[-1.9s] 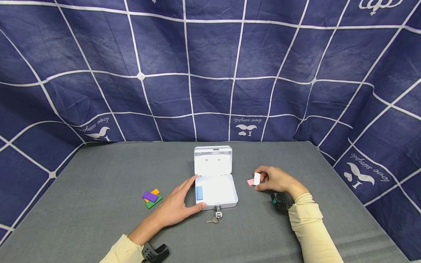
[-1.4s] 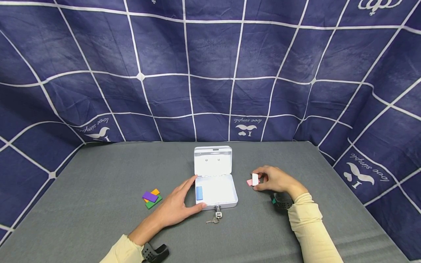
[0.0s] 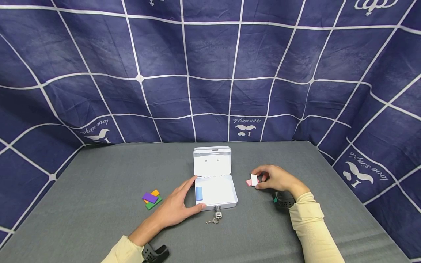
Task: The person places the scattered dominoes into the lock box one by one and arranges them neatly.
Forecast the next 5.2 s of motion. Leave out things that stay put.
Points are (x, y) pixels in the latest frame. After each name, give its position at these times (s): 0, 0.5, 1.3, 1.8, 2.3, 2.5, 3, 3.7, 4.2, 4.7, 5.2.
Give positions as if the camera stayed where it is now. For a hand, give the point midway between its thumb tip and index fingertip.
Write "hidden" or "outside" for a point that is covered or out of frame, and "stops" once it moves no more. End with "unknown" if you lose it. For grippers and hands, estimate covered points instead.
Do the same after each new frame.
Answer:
white domino: (254, 180) (254, 180) (253, 179) (253, 177) (252, 175) (252, 175) (251, 174) (250, 172) (248, 172) (246, 171) (243, 171)
right hand: (254, 184) (254, 184) (253, 183) (252, 181) (251, 179) (251, 178) (251, 177) (249, 175) (247, 174) (245, 174) (242, 173)

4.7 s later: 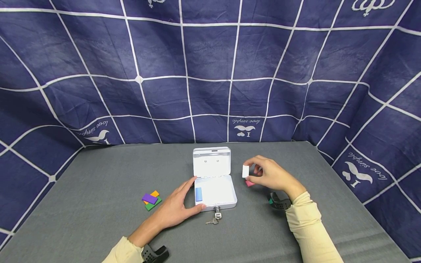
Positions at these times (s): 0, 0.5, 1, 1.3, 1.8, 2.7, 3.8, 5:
white domino: (245, 172) (242, 171) (238, 171) (234, 172) (226, 175) (209, 188) (204, 194) (205, 193)
right hand: (245, 174) (242, 173) (236, 174) (233, 174) (224, 178) (208, 191) (203, 198) (205, 193)

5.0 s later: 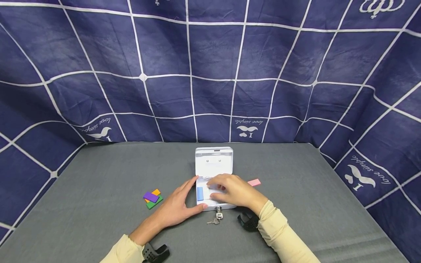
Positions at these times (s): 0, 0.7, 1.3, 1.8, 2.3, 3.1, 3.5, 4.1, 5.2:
pink domino: (254, 183) (254, 183) (254, 183) (254, 183) (254, 183) (253, 182) (253, 182) (252, 181) (243, 174)
right hand: (207, 193) (217, 183) (229, 174) (240, 171) (246, 173) (250, 182) (250, 185) (249, 184) (241, 176)

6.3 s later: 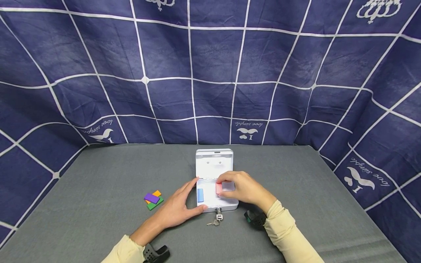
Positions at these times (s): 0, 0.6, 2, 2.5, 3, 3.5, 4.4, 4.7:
pink domino: (219, 188) (214, 193) stops
left hand: (200, 194) (200, 194) (200, 193) (200, 194) (200, 194) (199, 193) (159, 190) (148, 194)
right hand: (216, 191) (210, 196) (209, 195) (215, 191) (226, 192) stops

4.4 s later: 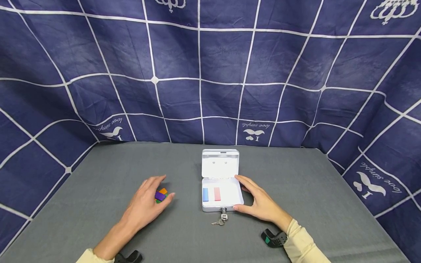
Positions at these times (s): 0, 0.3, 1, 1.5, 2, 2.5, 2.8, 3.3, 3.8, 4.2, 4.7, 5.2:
purple domino: (160, 196) (160, 196) (158, 195) (158, 195) (160, 194) (170, 193) (179, 190) (192, 186) (203, 186) (213, 186) (223, 186) (230, 189)
left hand: (166, 188) (155, 191) (153, 198) (152, 201) (154, 198) (165, 196) (174, 195) (187, 190) (199, 190) (209, 190) (220, 189) (227, 191)

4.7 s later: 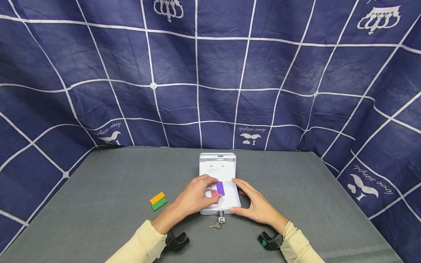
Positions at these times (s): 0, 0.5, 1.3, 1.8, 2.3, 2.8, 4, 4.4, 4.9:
purple domino: (220, 188) (227, 191) (233, 196) stops
left hand: (217, 192) (224, 193) (230, 203) (230, 202) (230, 201) (230, 200) (208, 195) (193, 194) (174, 194)

